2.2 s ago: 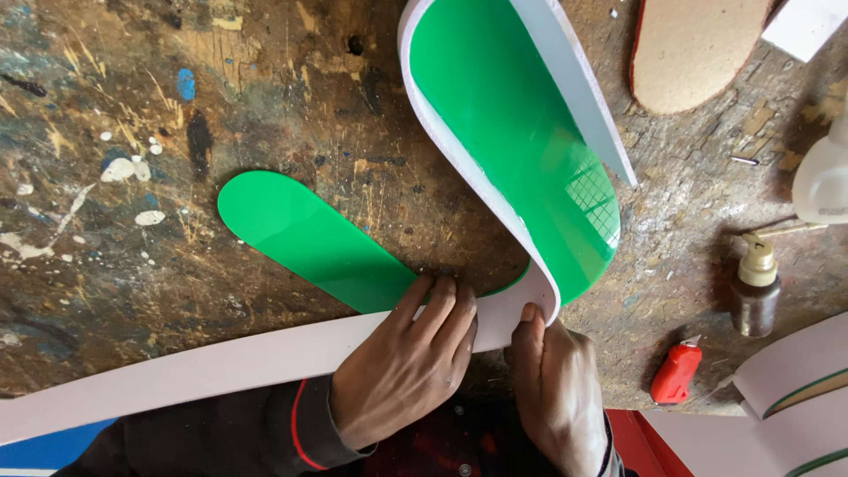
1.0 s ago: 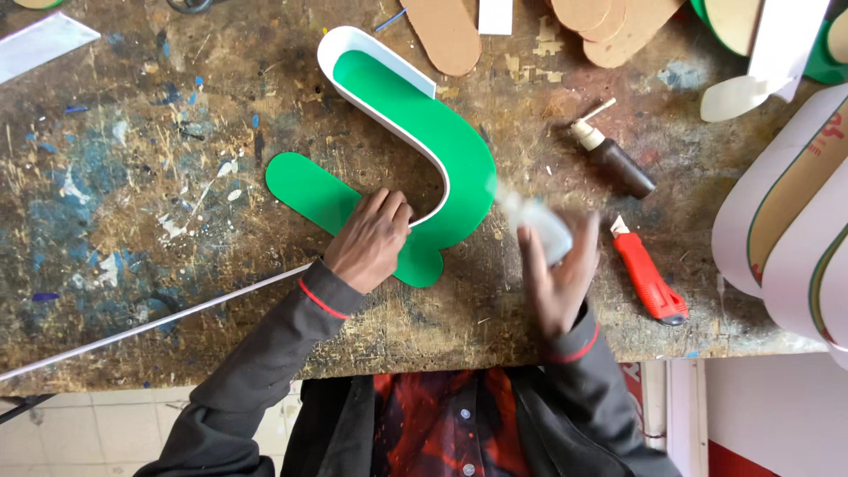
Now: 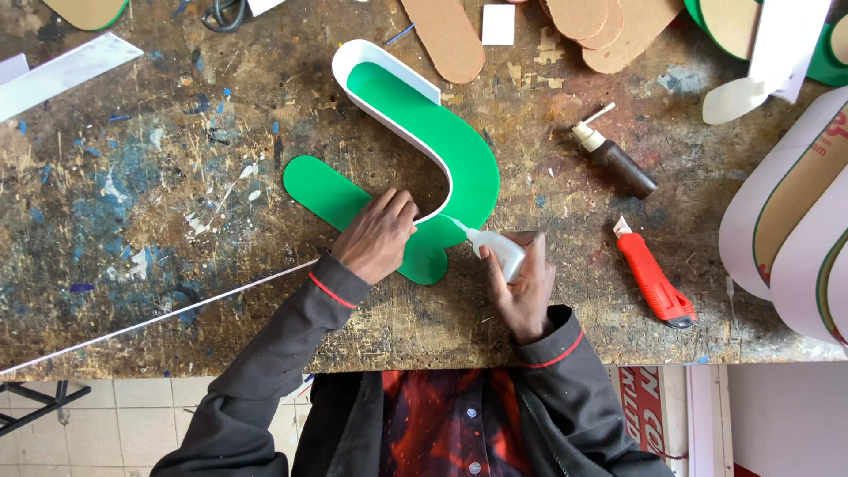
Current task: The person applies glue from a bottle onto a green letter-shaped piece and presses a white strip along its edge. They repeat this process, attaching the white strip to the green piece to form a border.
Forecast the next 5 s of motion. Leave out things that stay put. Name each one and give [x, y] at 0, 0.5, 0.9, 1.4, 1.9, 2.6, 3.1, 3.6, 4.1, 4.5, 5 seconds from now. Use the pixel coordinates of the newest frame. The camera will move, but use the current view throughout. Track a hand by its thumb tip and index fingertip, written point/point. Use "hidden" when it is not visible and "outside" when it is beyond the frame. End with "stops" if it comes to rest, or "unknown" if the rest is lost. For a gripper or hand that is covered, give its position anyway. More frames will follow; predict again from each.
long white strip: [424, 219] [424, 219] [425, 218] [425, 215] [427, 217] [425, 215] [426, 216] [426, 216] [443, 217] [457, 217] [454, 219]
white plastic glue bottle: [498, 252] [516, 244] [546, 136] [569, 115] stops
brown spray bottle: [617, 164] [617, 164] [617, 164] [592, 166] [478, 264] [478, 238] [481, 235] [566, 168] stops
left hand: [410, 228]/[409, 222] [409, 226]/[409, 221] [411, 227]/[410, 217] [410, 225]/[410, 218] [413, 226]/[410, 218] [412, 225]/[411, 218] [411, 224]/[411, 217] [410, 224]/[410, 217] [424, 232]/[426, 222] [432, 235]/[436, 230] [440, 228]/[439, 228]
right hand: [489, 246]/[510, 236] [508, 237]/[527, 227] [537, 152]/[575, 127] [568, 179]/[603, 167] [442, 281]/[473, 265] [449, 263]/[481, 241] [454, 259]/[477, 232] [450, 274]/[483, 242] [451, 288]/[492, 213] [477, 283]/[504, 221] [456, 204]/[475, 240]

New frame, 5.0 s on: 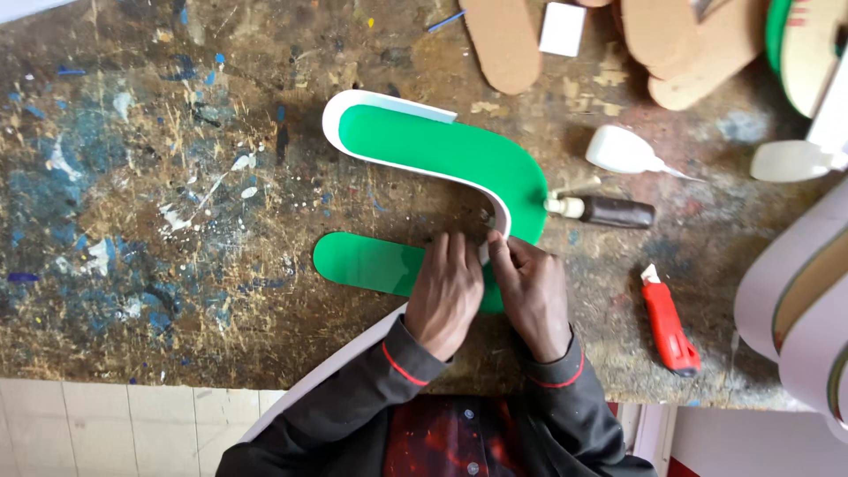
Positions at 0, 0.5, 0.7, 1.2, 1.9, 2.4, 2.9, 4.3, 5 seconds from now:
green letter-shaped piece: [514, 179] [504, 170] [505, 171] [507, 173] [508, 171] [509, 175] [506, 168] [491, 147] [497, 156]
long white strip: [484, 252] [469, 260] [469, 260] [469, 261] [469, 261] [470, 262] [471, 254] [470, 238] [455, 240]
left hand: [467, 261]/[465, 259] [440, 278]/[453, 244] [438, 279]/[445, 245] [436, 276]/[446, 249] [435, 257]/[440, 246] [439, 254]/[438, 243] [442, 251]/[442, 233] [443, 241]/[445, 236] [436, 246]/[436, 234]
right hand: [489, 237]/[502, 277] [496, 240]/[497, 286] [496, 240]/[501, 287] [496, 243]/[509, 287] [498, 250]/[514, 294] [502, 256]/[523, 296] [503, 246]/[524, 282] [495, 208]/[505, 239] [626, 194]/[627, 207]

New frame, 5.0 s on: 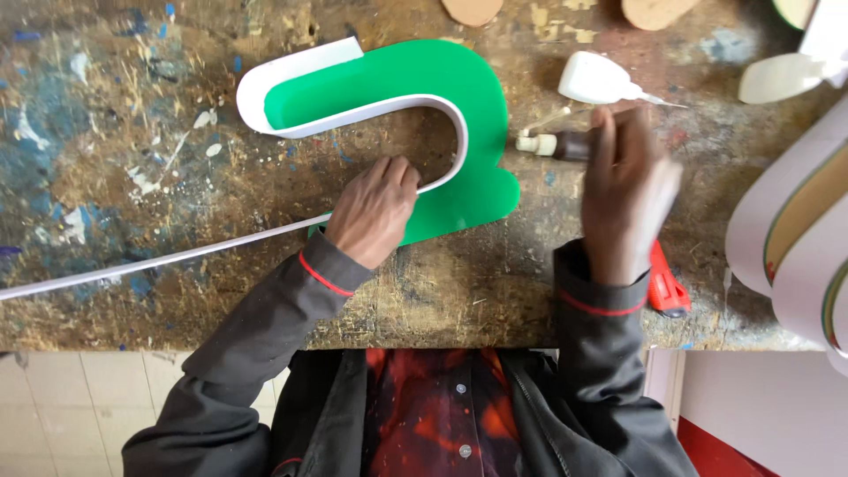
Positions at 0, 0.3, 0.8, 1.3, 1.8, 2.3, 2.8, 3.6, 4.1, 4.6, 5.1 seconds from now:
white plastic glue bottle: [596, 80] [596, 80] [596, 80] [590, 79] [636, 183] [553, 220] [523, 216] [503, 222] [492, 229] [481, 231] [525, 215]
left hand: [408, 194]/[406, 182] [409, 192]/[405, 178] [409, 198]/[405, 185] [391, 202]/[405, 184] [388, 203]/[405, 185] [390, 202]/[402, 182] [393, 198]/[404, 183] [392, 199]/[404, 183] [391, 200]/[405, 183] [390, 207]/[408, 186] [388, 209]/[405, 184]
right hand: [592, 112]/[596, 129] [595, 119]/[617, 122] [451, 233]/[458, 208] [592, 116]/[596, 60] [606, 187]/[667, 167] [557, 222]/[584, 209] [514, 220]/[546, 207] [500, 230]/[531, 219] [484, 236]/[515, 222] [471, 239]/[502, 224] [520, 221]/[550, 208]

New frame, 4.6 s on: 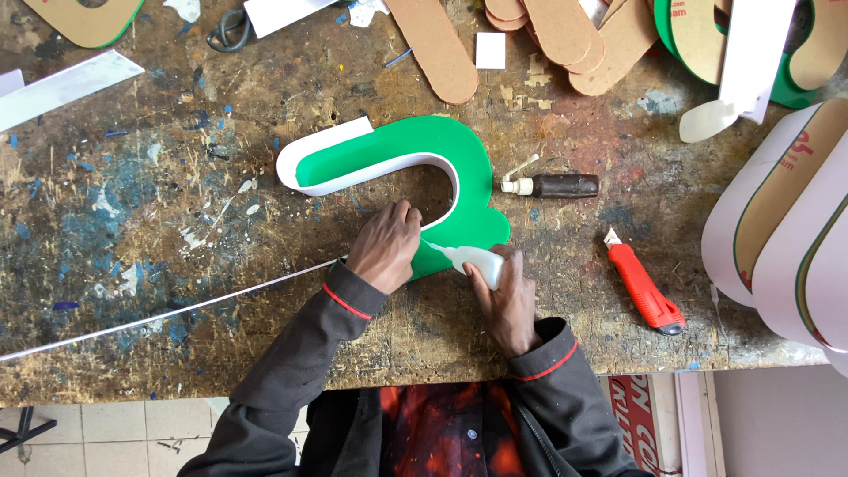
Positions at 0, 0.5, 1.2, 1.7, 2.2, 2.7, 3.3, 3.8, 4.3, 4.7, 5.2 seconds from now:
long white strip: [429, 225] [429, 225] [429, 226] [432, 226] [438, 225] [430, 217] [436, 211] [435, 201] [434, 197] [434, 196] [437, 204]
white plastic glue bottle: [478, 264] [515, 245] [613, 159] [597, 137] stops
brown spray bottle: [558, 186] [558, 186] [558, 186] [535, 186] [498, 199] [508, 203] [515, 134] stops
left hand: [397, 246]/[412, 227] [395, 249]/[410, 226] [394, 247]/[408, 220] [398, 249]/[409, 226] [402, 242]/[407, 232] [412, 226]/[409, 218] [419, 221]/[419, 210] [420, 213]/[421, 202] [416, 212]/[418, 195] [416, 207]/[417, 196] [418, 215]/[420, 205]
right hand: [469, 266]/[494, 251] [508, 244]/[533, 233] [594, 173]/[636, 161] [513, 210]/[538, 174] [513, 232]/[499, 222] [504, 210]/[507, 228] [465, 257]/[499, 204] [467, 258]/[490, 212] stops

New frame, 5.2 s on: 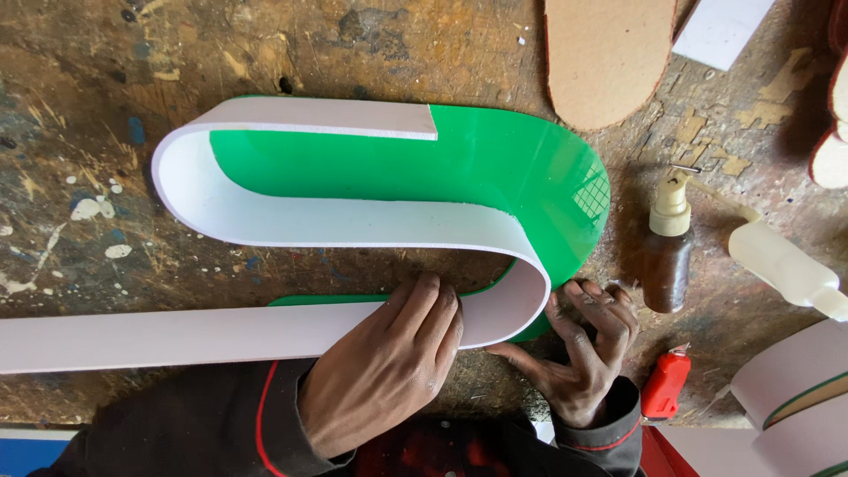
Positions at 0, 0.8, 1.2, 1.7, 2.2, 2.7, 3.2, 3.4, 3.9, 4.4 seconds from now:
green letter-shaped piece: [546, 179] [560, 195] [556, 214] [555, 246] [562, 216] [560, 201] [536, 188] [535, 181] [531, 177] [531, 175]
long white strip: [481, 318] [473, 306] [466, 301] [470, 327] [470, 315] [474, 334] [465, 326] [443, 326] [434, 323] [436, 321]
brown spray bottle: [666, 252] [676, 301] [507, 404] [514, 350] [496, 341] [671, 282] stops
left hand: [447, 336]/[451, 299] [420, 310]/[436, 294] [414, 296]/[435, 292] [389, 326]/[441, 310] [391, 324]/[440, 307] [413, 322]/[443, 306] [446, 318]/[433, 314] [409, 312]/[401, 303] [384, 328]/[391, 294] [395, 333]/[402, 296]
right hand: [490, 349]/[547, 306] [656, 332]/[706, 307] outside/[490, 413] [461, 422]/[512, 381] [465, 400]/[504, 369] [518, 367]/[511, 360] [520, 363]/[487, 331] [517, 362]/[482, 324] [524, 356]/[479, 317] [522, 360]/[469, 315]

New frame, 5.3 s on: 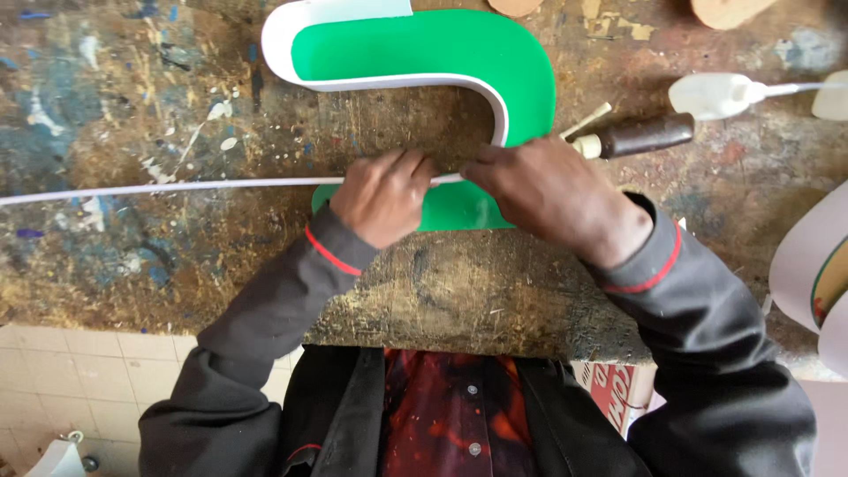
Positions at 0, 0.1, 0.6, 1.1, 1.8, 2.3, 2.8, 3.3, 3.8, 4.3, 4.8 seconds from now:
green letter-shaped piece: [510, 66] [513, 63] [520, 69] [524, 67] [507, 51] [515, 62] [514, 61] [509, 52] [506, 47] [502, 39] [497, 43]
long white strip: [447, 178] [447, 175] [450, 180] [458, 177] [455, 170] [453, 169] [450, 167] [441, 157] [406, 161] [400, 160] [398, 169]
left hand: [416, 174]/[428, 170] [415, 176]/[424, 166] [447, 178]/[442, 172] [434, 174]/[446, 169] [435, 160]/[440, 165] [438, 155]/[433, 153] [434, 156]/[434, 155] [431, 155]/[431, 151] [363, 158]/[370, 150] [365, 161]/[371, 155] [360, 158]/[359, 166]
right hand: [506, 176]/[481, 183] [505, 178]/[494, 187] [500, 180]/[495, 188] [511, 181]/[495, 190] [515, 171]/[469, 160] [529, 189]/[468, 167] [516, 185]/[468, 166] [464, 155]/[448, 147] [483, 154]/[450, 151] [462, 147]/[437, 148] [564, 157]/[588, 161]

